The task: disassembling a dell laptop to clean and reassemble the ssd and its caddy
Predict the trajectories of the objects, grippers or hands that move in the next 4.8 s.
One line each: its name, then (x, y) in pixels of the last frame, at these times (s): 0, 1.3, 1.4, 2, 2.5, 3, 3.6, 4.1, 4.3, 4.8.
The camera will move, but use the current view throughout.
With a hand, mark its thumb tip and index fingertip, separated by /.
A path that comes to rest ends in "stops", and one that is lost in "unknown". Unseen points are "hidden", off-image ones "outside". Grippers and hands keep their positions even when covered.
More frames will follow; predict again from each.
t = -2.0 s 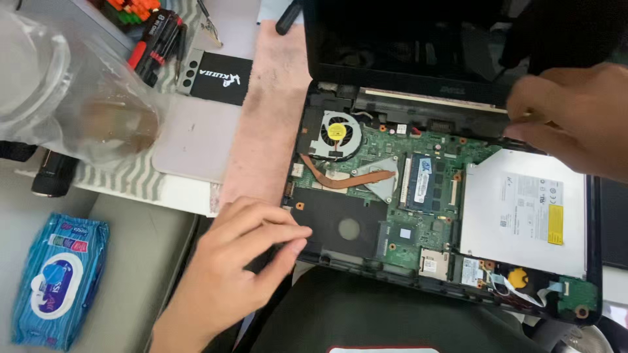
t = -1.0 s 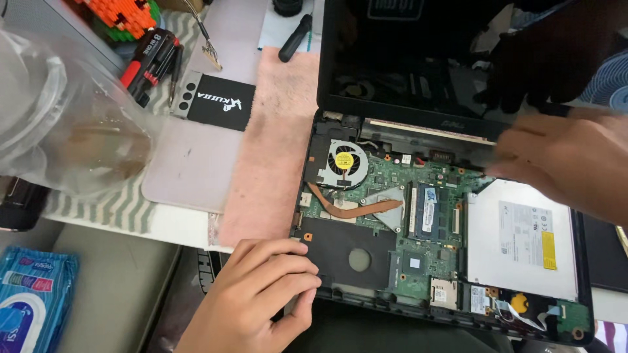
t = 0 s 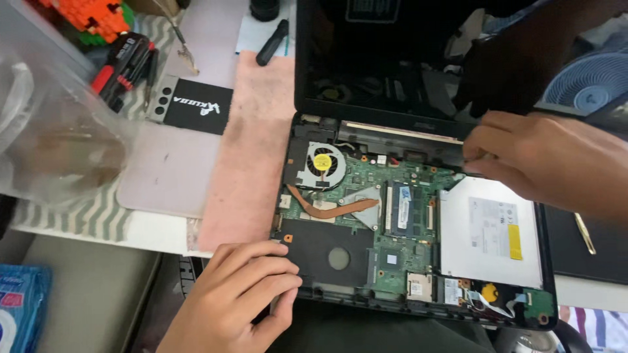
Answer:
small silver screwdriver: hidden hidden hidden hidden hidden hidden (539, 218) (542, 233) stops
left hand: (295, 284)/(297, 284) (315, 322)/(326, 316) (320, 326)/(331, 321) (322, 323)/(334, 318) (322, 317)/(334, 311) (352, 318)/(357, 303) (432, 321)/(412, 262) (433, 300)/(409, 259) stops
right hand: (475, 168)/(471, 159) (464, 155)/(504, 164) (463, 152)/(504, 166) (468, 169)/(484, 168) (464, 170)/(501, 169) (467, 180)/(487, 171) (540, 222)/(550, 215) (561, 225)/(549, 245) (557, 221)/(546, 243) (563, 226)/(551, 243)

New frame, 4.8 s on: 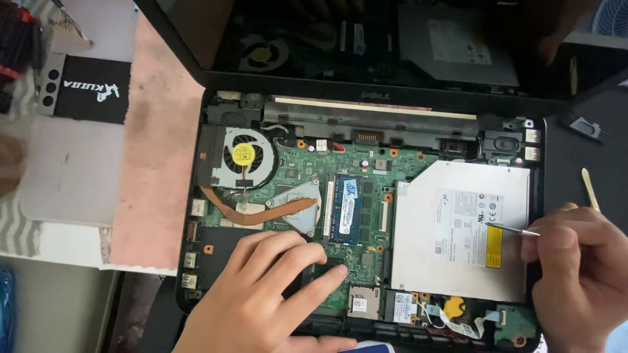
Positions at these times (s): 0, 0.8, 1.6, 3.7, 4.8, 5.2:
black Dell laptop: (371, 159) (371, 159) (371, 159) (371, 159) (361, 180) (359, 183)
small silver screwdriver: (530, 232) (526, 226) (532, 226) outside outside outside
left hand: (355, 338)/(339, 274) (357, 336)/(351, 267) outside outside unknown
right hand: (559, 224)/(541, 243) (553, 216)/(540, 241) (561, 214)/(545, 245) outside outside/(612, 33) outside

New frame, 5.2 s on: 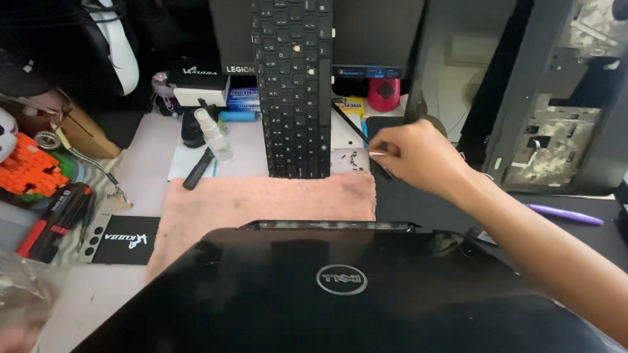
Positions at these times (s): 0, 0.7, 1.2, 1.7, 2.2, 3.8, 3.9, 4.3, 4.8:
black Dell laptop: (341, 294) (353, 300) (352, 301) (353, 301) (355, 302) (347, 298) (347, 298) (328, 294) (328, 276)
small silver screwdriver: (383, 153) (368, 155) (368, 158) (369, 151) (361, 155) hidden hidden outside outside
left hand: (53, 308)/(81, 257) (197, 263)/(216, 239) (204, 257)/(219, 234) unknown
right hand: (377, 156)/(372, 155) (367, 160)/(358, 158) (370, 161)/(362, 171) (367, 155)/(362, 156) (352, 162)/(357, 159) (475, 135)/(480, 136) (577, 191)/(571, 186) outside outside

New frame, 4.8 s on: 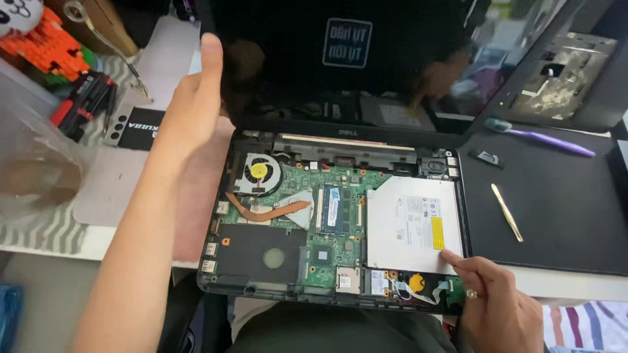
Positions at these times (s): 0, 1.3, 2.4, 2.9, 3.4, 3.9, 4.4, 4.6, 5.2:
small silver screwdriver: (471, 293) (454, 331) (401, 332) (396, 330) (445, 306) (392, 238) (385, 233) (381, 231) (372, 229)
left hand: (209, 41)/(219, 108) (370, 304)/(365, 308) (367, 299)/(363, 301) (355, 296)/(348, 300) (363, 271)/(356, 269) (354, 246)/(351, 239) (355, 248)/(349, 238) (354, 248)/(350, 235) (349, 251)/(348, 238)
right hand: (473, 272)/(472, 264) outside/(395, 352) outside/(409, 344) outside/(414, 334) (411, 319)/(398, 292) (381, 242)/(385, 238) (380, 236)/(381, 232) (376, 240)/(377, 231) (375, 244)/(389, 234)

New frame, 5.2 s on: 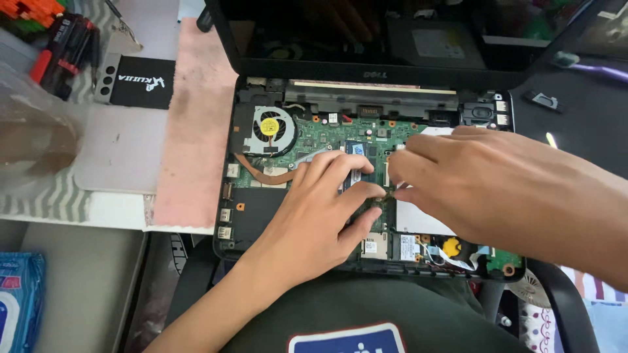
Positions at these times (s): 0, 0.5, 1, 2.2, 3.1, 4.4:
small silver screwdriver: (400, 186) hidden hidden (595, 119) (596, 135) (590, 132)
left hand: (374, 211)/(373, 197) (375, 213)/(374, 198) (374, 212)/(372, 198) (373, 213)/(376, 200) (391, 211)/(391, 201) (380, 220)/(384, 209)
right hand: (405, 203)/(421, 191) (440, 181)/(424, 201) (427, 181)/(420, 209) (555, 130)/(564, 112) (594, 135)/(596, 130) (591, 136)/(590, 133)

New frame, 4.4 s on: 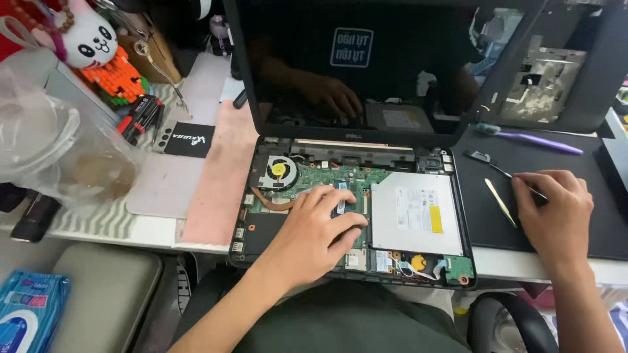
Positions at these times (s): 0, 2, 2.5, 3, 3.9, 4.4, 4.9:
black Kuijia SSD in metal caddy: (185, 139) (185, 139) (185, 139) (185, 139) (185, 139) (195, 140) (163, 113)
left hand: (356, 230)/(360, 225) (350, 236)/(357, 216) (221, 147)/(232, 143) (234, 149)/(227, 129) (240, 144)/(246, 141) (197, 164)/(213, 118) (188, 131)/(176, 74)

